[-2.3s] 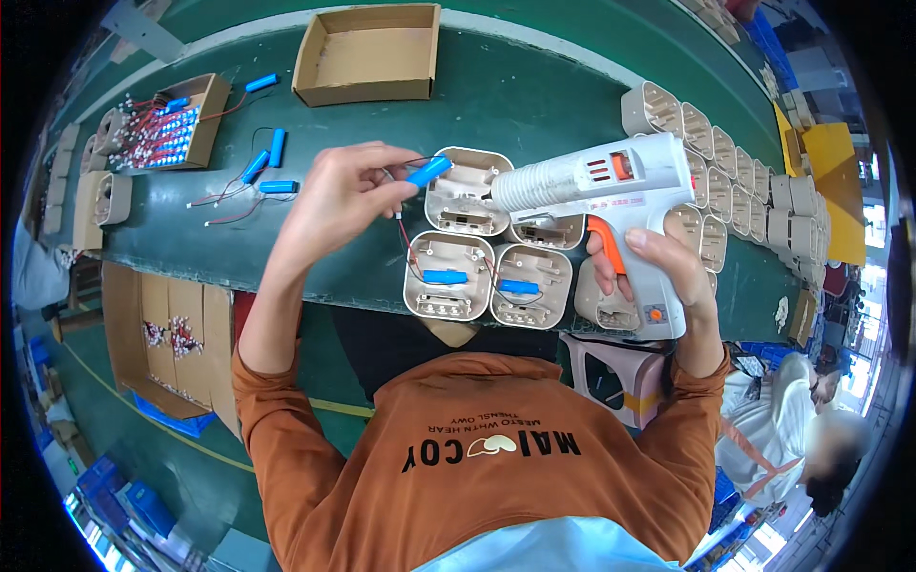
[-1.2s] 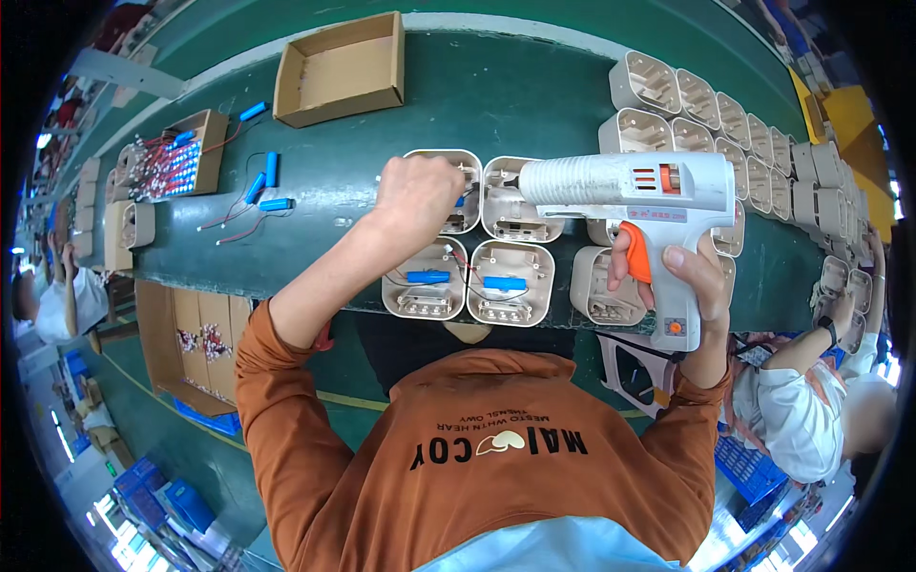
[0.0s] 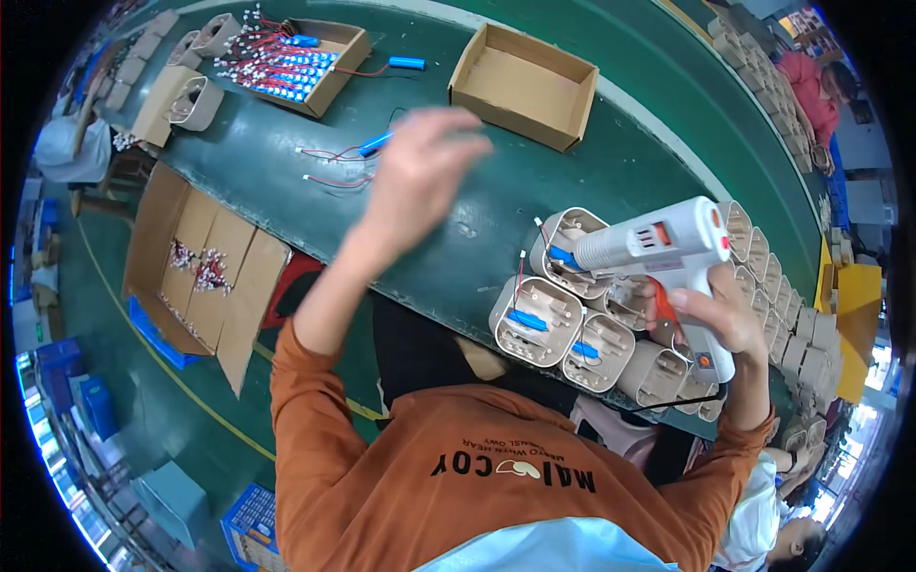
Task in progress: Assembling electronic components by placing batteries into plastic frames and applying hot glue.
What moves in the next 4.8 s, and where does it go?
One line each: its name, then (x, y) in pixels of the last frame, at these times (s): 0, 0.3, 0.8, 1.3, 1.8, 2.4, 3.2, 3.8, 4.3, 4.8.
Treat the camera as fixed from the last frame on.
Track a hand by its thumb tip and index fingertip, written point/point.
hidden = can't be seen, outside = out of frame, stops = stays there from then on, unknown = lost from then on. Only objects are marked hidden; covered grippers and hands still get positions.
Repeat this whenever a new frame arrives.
white and orange hot glue gun: (670, 255) (727, 287) (738, 321) (754, 354) (750, 372) (745, 364) (735, 340) (740, 361) (744, 368) (744, 323)
blue battery with wire: (406, 63) (401, 62) (413, 76) (446, 119) (450, 186) (507, 220) (618, 269) (616, 282) stops
left hand: (461, 160)/(478, 150) (384, 59)/(405, 48) (381, 39)/outside (432, 134)/(452, 90) (452, 216)/(460, 158) (510, 246)/(522, 218) (603, 278)/(602, 266) (601, 276)/(602, 271) (600, 276)/(604, 276) (593, 318)/(601, 313)
right hand: (673, 296)/(653, 288) (737, 334)/(700, 297) (738, 362)/(710, 330) (747, 395)/(722, 359) (739, 410)/(714, 373) (747, 399)/(710, 370) (734, 375)/(705, 361) (739, 396)/(709, 373) (742, 402)/(714, 377) (749, 354)/(714, 343)

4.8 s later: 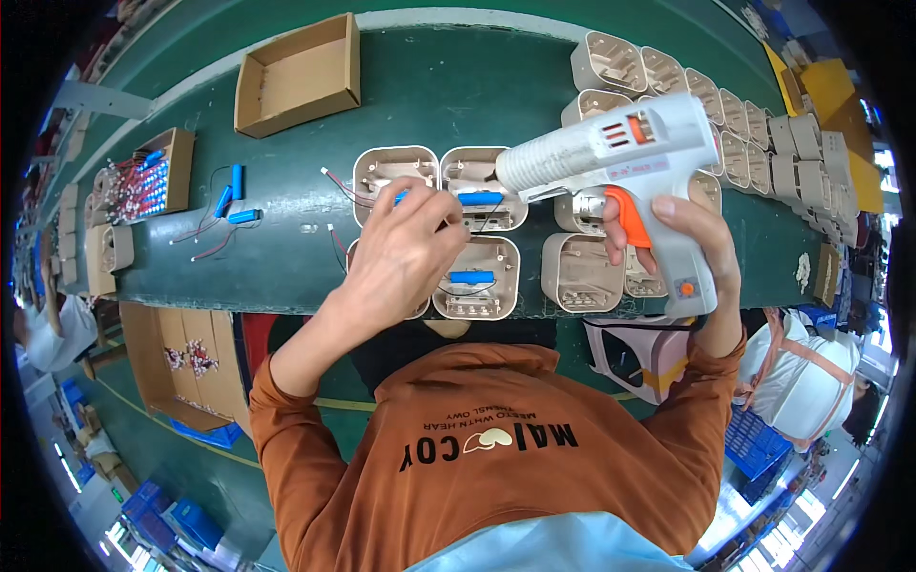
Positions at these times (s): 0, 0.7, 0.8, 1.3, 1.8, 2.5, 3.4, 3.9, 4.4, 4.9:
white and orange hot glue gun: (637, 160) (558, 150) (559, 153) (645, 138) (687, 173) (723, 255) (722, 269) (733, 220) (749, 196) (755, 250)
blue battery with wire: (479, 199) (479, 199) (479, 199) (479, 199) (479, 199) (479, 199) (479, 199) (473, 40) hidden hidden
blue battery with wire: (236, 182) (236, 182) (236, 182) (240, 180) (270, 181) (222, 185) stops
set of four beige plastic frames: (437, 233) (437, 233) (437, 233) (437, 233) (437, 233) (437, 233) (435, 220) (407, 75) outside outside
left hand: (451, 245)/(454, 236) (447, 261)/(458, 244) (439, 259)/(448, 242) (248, 191)/(232, 180) (263, 191)/(261, 183) (183, 168)/(180, 153) (452, 253)/(450, 220) (434, 95)/(433, 57) outside (499, 52)/(509, 28)
right hand: (663, 199)/(613, 205) (566, 208)/(565, 197) (578, 200)/(570, 192) (683, 165)/(639, 175) (723, 208)/(668, 204) (748, 322)/(682, 277) (748, 326)/(689, 287) (756, 267)/(701, 240) (736, 225)/(703, 211) (762, 294)/(726, 249)

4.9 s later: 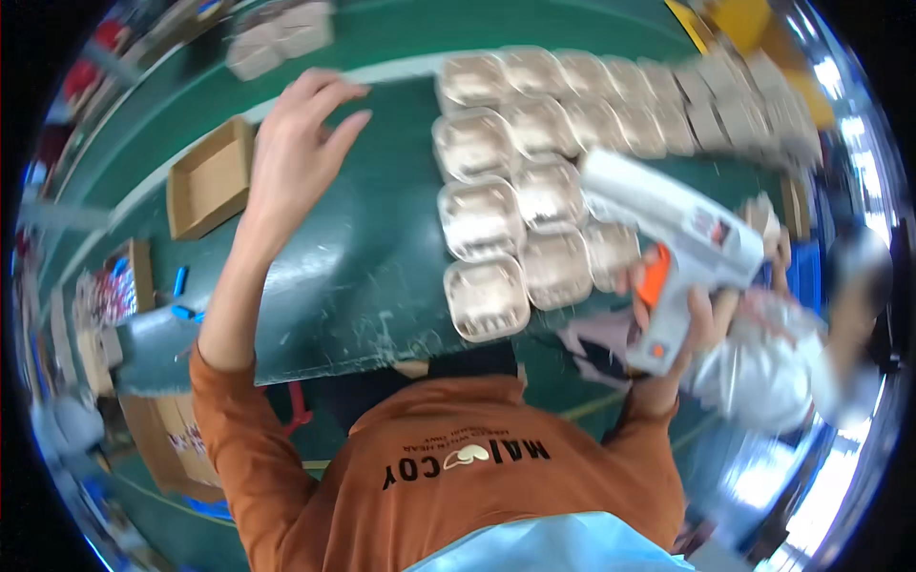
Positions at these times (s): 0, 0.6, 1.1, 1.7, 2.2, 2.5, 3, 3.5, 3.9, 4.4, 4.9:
white and orange hot glue gun: (687, 240) (705, 304) (673, 257) (445, 49) (449, 69) (460, 232) (410, 325) (477, 297) (472, 266) (475, 257) (464, 265)
blue battery with wire: (180, 280) (180, 280) (180, 280) (174, 256) (170, 237) (161, 348) (260, 362) (272, 340) (266, 322) stops
beige plastic frame: (487, 297) (479, 275) (338, 307) (321, 335) stops
beige plastic frame: (481, 217) (482, 198) (328, 227) (304, 259) stops
beige plastic frame: (555, 267) (565, 259) (413, 298) (363, 344) stops
beige plastic frame: (550, 192) (556, 189) (401, 212) (363, 236) stops
left hand: (366, 112)/(369, 86) (539, 249)/(534, 215) (398, 269)/(377, 237) (196, 259)/(179, 250) (184, 239)/(172, 227) (178, 337)/(161, 333) (270, 370)/(249, 347) (281, 351)/(266, 336) (278, 325)/(264, 321) stops
right hand: (702, 288)/(655, 247) (716, 347)/(669, 302) (694, 310)/(639, 265) (536, 86)/(439, 57) (538, 113)/(446, 97) (509, 275)/(455, 260) (434, 374)/(413, 353) (509, 337)/(479, 320) (509, 287)/(475, 295) (506, 282)/(469, 294) (508, 297)/(464, 304)

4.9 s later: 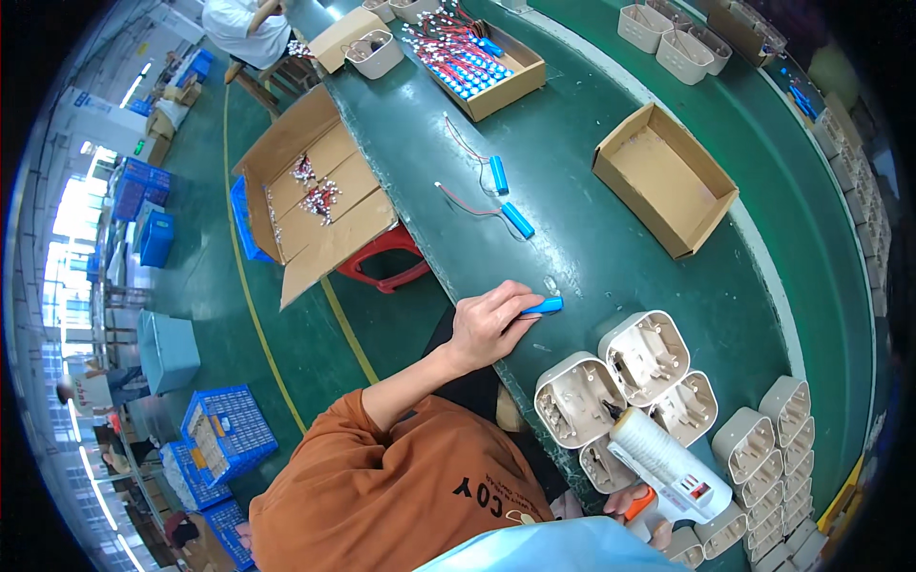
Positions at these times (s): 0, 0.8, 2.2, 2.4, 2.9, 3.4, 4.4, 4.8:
white and orange hot glue gun: (673, 476) (646, 512) (682, 482) (663, 444) (644, 439) (683, 476) (726, 564) outside
blue battery with wire: (542, 306) (564, 362) (572, 389) (572, 389) (572, 389) (572, 389) (571, 388) (578, 372)
beige plastic frame: (580, 400) (580, 400) (580, 400) (580, 400) (580, 400) (580, 400) (577, 380) (592, 355)
left hand: (536, 314)/(537, 300) (541, 358)/(559, 349) (524, 403)/(536, 401) (520, 402)/(539, 403) (521, 403)/(539, 405) (518, 405)/(535, 400) (561, 351)/(577, 334) (560, 320)/(583, 300)
right hand: (665, 522)/(639, 485) (626, 555)/(609, 507) (670, 529)/(644, 491) (654, 479)/(629, 469) (602, 474)/(614, 464) (666, 527)/(668, 463) outside/(708, 565) outside

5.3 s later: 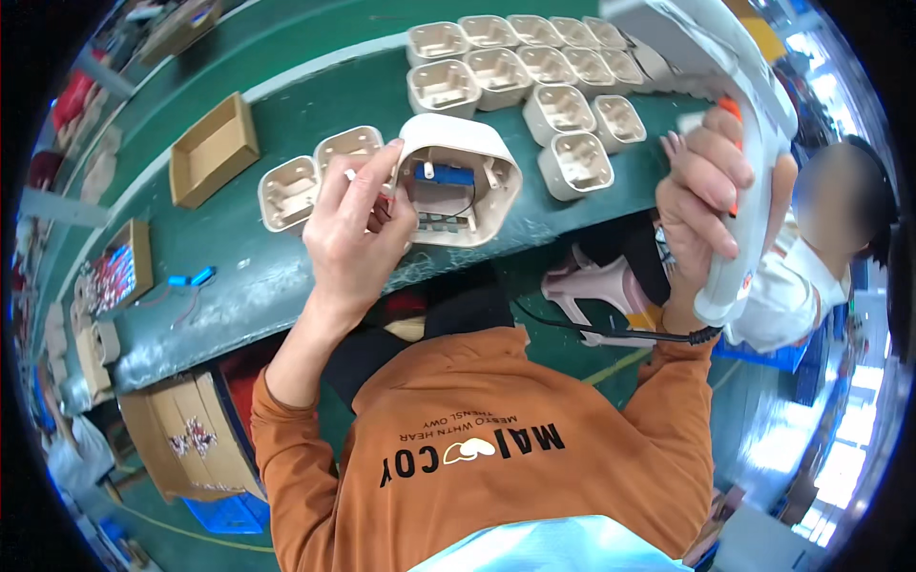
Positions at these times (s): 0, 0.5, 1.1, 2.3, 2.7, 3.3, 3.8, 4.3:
white and orange hot glue gun: (737, 100) (759, 138) (725, 93) (444, 72) (472, 153) (476, 180) (467, 203) (534, 179)
blue battery with wire: (445, 174) (599, 178) hidden hidden hidden hidden hidden hidden
blue battery with wire: (179, 280) (179, 280) (179, 280) (150, 278) (269, 256) (314, 251) (345, 248) (386, 237)
beige plastic frame: (455, 180) (603, 182) (655, 168) hidden hidden hidden hidden hidden
left hand: (394, 187)/(400, 141) (566, 164)/(580, 134) (647, 155)/(643, 148) (148, 289)/(141, 270) (273, 271)/(264, 240) (325, 266)/(316, 241) (345, 268)/(342, 258) (365, 246)/(366, 246)
right hand: (800, 174)/(722, 118) (792, 130)/(715, 80) (784, 138)/(732, 99) (521, 73)/(452, 109) (507, 165)/(474, 197) (499, 200)/(476, 223) (498, 232)/(461, 242) (569, 207)/(519, 217)

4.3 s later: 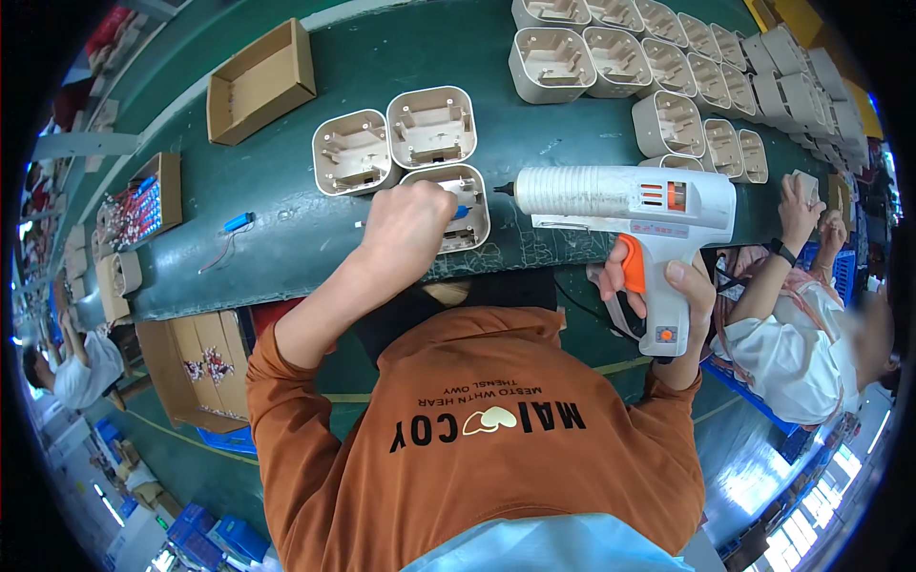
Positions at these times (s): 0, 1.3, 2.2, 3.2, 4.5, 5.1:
white and orange hot glue gun: (651, 214) (498, 186) (429, 91) (427, 119) (541, 78) (410, 78)
blue battery with wire: (459, 212) (442, 220) stops
blue battery with wire: (238, 222) (238, 222) (262, 221) (326, 193) (387, 164) (346, 180)
beige plastic frame: (353, 153) (353, 153) (353, 153) (353, 153) (353, 153) (341, 173)
left hand: (433, 216)/(433, 216) (430, 275)/(433, 257) (269, 235)/(257, 205) (322, 204)/(326, 192) (355, 172)/(367, 164) (336, 222)/(330, 209)
right hand: (681, 268)/(618, 245) (497, 248)/(548, 236) (453, 118)/(450, 155) (452, 159)/(427, 171) (574, 123)/(521, 131) (428, 97)/(432, 139)

